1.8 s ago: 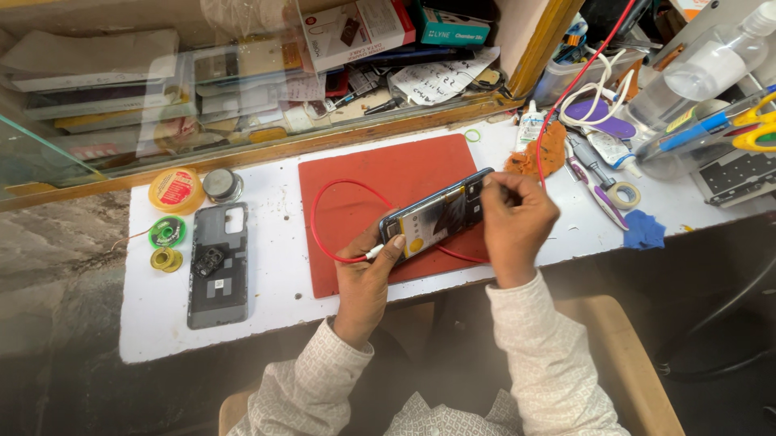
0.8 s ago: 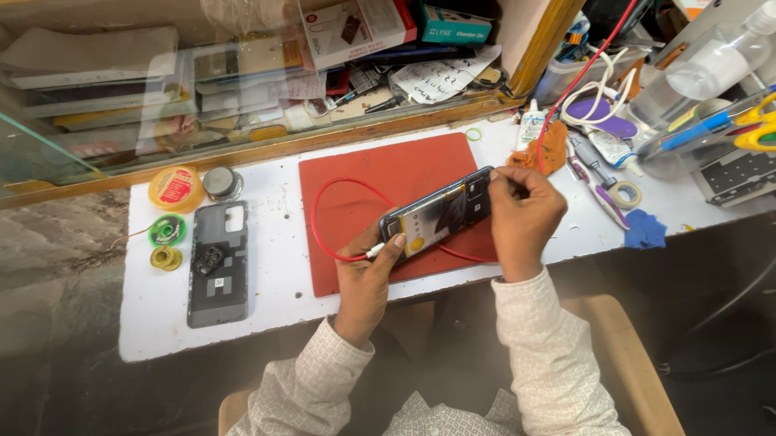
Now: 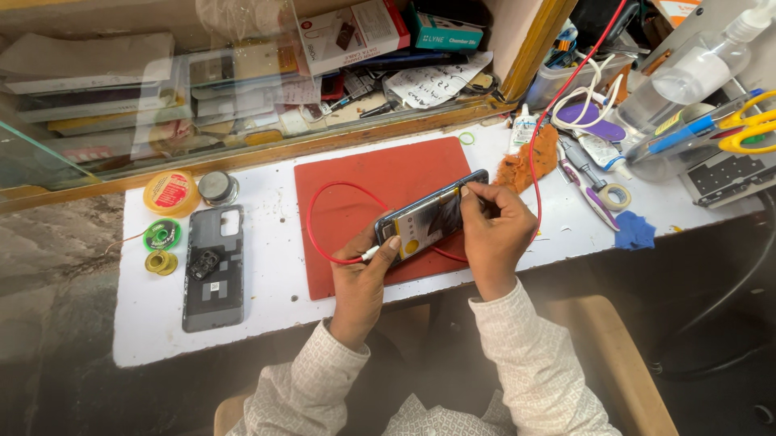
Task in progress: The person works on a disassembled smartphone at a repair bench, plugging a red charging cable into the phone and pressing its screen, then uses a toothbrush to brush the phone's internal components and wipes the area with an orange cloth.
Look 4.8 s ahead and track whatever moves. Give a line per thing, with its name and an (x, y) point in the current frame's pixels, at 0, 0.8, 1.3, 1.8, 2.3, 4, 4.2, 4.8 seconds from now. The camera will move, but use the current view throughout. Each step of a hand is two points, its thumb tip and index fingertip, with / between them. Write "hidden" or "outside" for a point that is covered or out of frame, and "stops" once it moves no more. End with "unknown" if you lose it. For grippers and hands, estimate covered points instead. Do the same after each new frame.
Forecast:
smartphone with exposed back: (432, 217) (430, 216) (431, 216) (428, 216) (434, 216) (725, 291) (718, 294) (619, 282)
red charging cable: (333, 184) (332, 183) (334, 183) (332, 184) (335, 183) (547, 340) (551, 331) (521, 339)
left hand: (395, 240)/(395, 219) (395, 238)/(396, 220) (394, 239)/(397, 220) (395, 240)/(395, 219) (396, 241)/(396, 219) (483, 314)/(489, 284) (461, 190)/(431, 145) (408, 295)/(405, 246)
right hand: (474, 188)/(476, 183) (465, 191)/(466, 189) (459, 193)/(461, 192) (451, 199)/(454, 194) (494, 179)/(497, 178) (767, 212)/(764, 207) (775, 221)/(771, 218) (688, 187)/(697, 181)

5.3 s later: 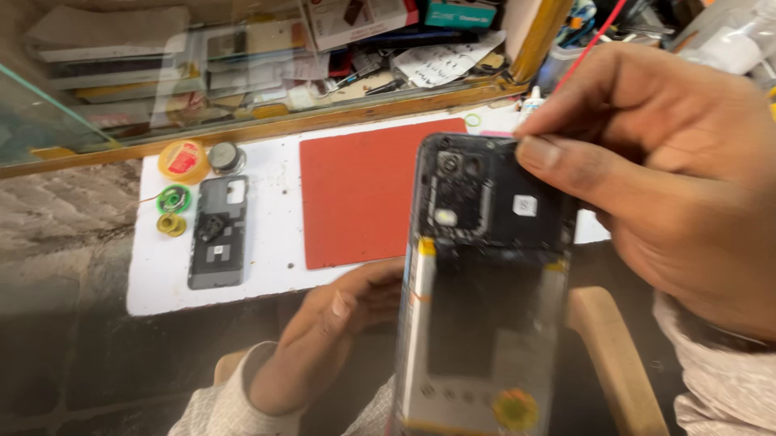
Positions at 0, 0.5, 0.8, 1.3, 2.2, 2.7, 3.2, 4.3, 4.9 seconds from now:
smartphone with exposed back: (487, 297) (495, 323) (434, 264) (386, 209) (357, 211) (339, 179) (337, 174) (335, 169) (334, 168)
red charging cable: (594, 42) (421, 379) (505, 291) (463, 284) (534, 207) stops
left hand: (343, 296)/(422, 261) (369, 249)/(505, 236) (356, 207)/(470, 209) (324, 190)/(385, 158) (296, 194)/(336, 148) (304, 194)/(339, 148) stops
right hand: (544, 148)/(542, 134) (525, 199)/(520, 178) (444, 185)/(444, 179) (427, 182)/(428, 173) (351, 159)/(352, 153) (330, 185)/(327, 180) (332, 194)/(322, 185) (327, 186)/(320, 177) (328, 186)/(319, 178)

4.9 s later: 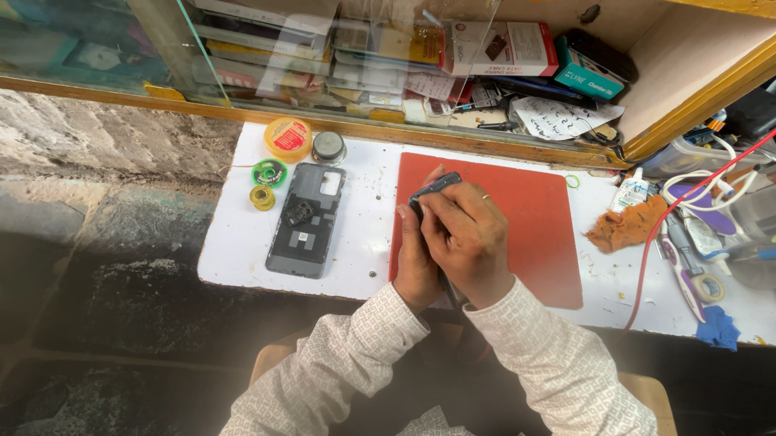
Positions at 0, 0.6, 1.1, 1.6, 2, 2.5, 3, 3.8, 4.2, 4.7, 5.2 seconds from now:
smartphone with exposed back: (433, 189) (432, 192) (433, 191) (434, 192) (433, 197) (428, 206) (441, 235) (426, 217) (433, 197) (436, 196) (435, 241)
right hand: (429, 207)/(427, 197) (428, 212)/(428, 204) (429, 209)/(427, 199) (425, 212)/(427, 205) (431, 204)/(432, 198) (438, 199)/(442, 194) (455, 193)/(457, 186) (437, 201)/(438, 196) (421, 214)/(423, 208) (426, 220)/(424, 210) (432, 222)/(426, 208)

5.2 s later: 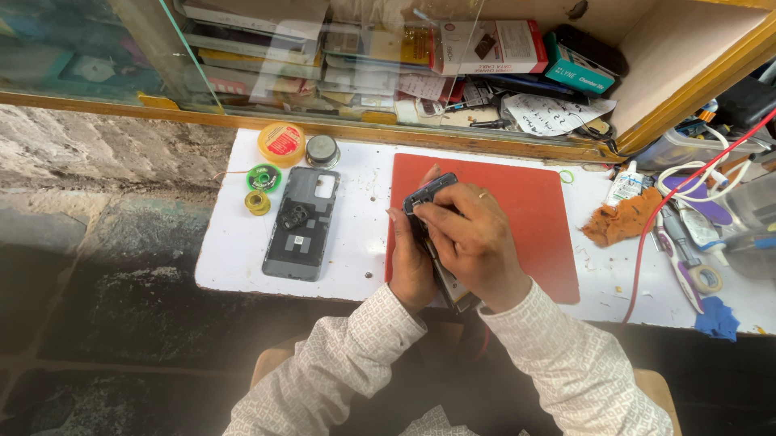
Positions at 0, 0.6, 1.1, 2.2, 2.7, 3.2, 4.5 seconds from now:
smartphone with exposed back: (430, 240) (443, 245) (447, 245) (453, 250) (454, 249) (454, 245) (444, 241)
left hand: (387, 209)/(436, 173) (389, 207)/(438, 175) (394, 202)/(445, 175) (406, 194)/(457, 190) (407, 193)/(457, 189) (396, 190)/(454, 170) (387, 200)/(438, 174)
right hand: (426, 221)/(420, 207) (436, 212)/(425, 202) (445, 217)/(430, 210) (454, 199)/(442, 193) (457, 199)/(443, 192) (493, 223)/(492, 203) (457, 205)/(454, 194)

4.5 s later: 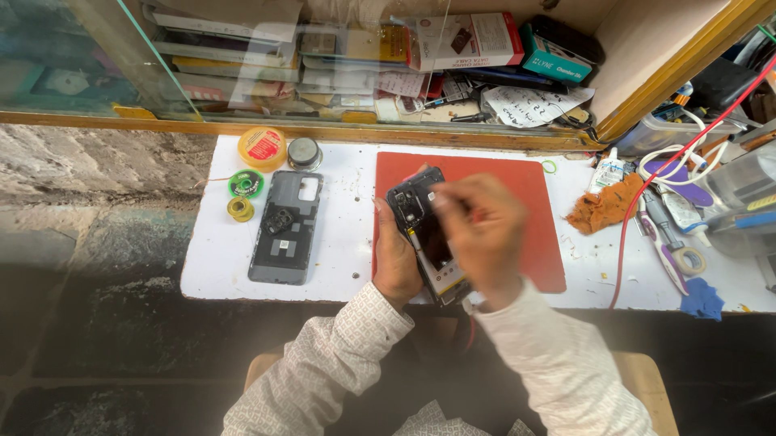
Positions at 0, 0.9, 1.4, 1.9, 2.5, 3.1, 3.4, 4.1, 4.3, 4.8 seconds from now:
smartphone with exposed back: (432, 237) (430, 238) (446, 259) (571, 354) (515, 267) (499, 288) (505, 294) (517, 304) (543, 289) (670, 173)
red charging cable: (618, 283) (584, 340) (574, 345) (652, 355) (631, 337) (614, 337) (620, 340) (624, 342) (633, 332) (669, 372)
left hand: (372, 200)/(422, 171) (355, 198)/(430, 182) (362, 206)/(440, 192) (414, 241)/(570, 241) (490, 208)/(506, 207) (467, 237)/(461, 220) (473, 247)/(463, 229) (465, 237)/(469, 242) (460, 235)/(464, 227) (386, 238)/(381, 230)
right hand: (441, 201)/(437, 190) (610, 195)/(617, 197) (597, 290)/(596, 271) (628, 343)/(623, 318) (523, 336)/(531, 245) (539, 319)/(470, 286) (557, 306)/(469, 282) (574, 316)/(480, 291) (603, 313)/(507, 277) (666, 223)/(678, 151)

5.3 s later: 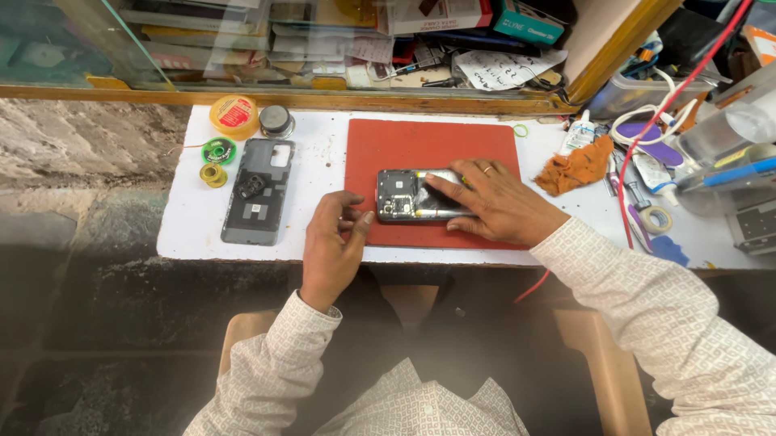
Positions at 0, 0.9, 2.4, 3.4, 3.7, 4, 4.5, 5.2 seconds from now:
red charging cable: (537, 285) (590, 263) stops
gray phone back cover: (258, 191) (258, 191) (258, 191) (269, 185) (260, 176) (214, 148) (270, 188) (270, 188)
purple and white toothbrush: (634, 220) (634, 220) (630, 223) hidden hidden hidden (451, 196) (487, 175)
left hand: (368, 215)/(359, 200) (385, 227)/(371, 177) (393, 236)/(373, 167) (299, 214)/(241, 191) (289, 205)/(224, 181) (246, 190)/(170, 153) (310, 221)/(253, 198) (403, 235)/(363, 155)
right hand: (451, 229)/(430, 176) (653, 200)/(661, 188) (617, 238)/(628, 221) (677, 257)/(678, 245) (673, 253)/(673, 241) (666, 246)/(666, 234) (485, 222)/(475, 203) (527, 209)/(508, 182)

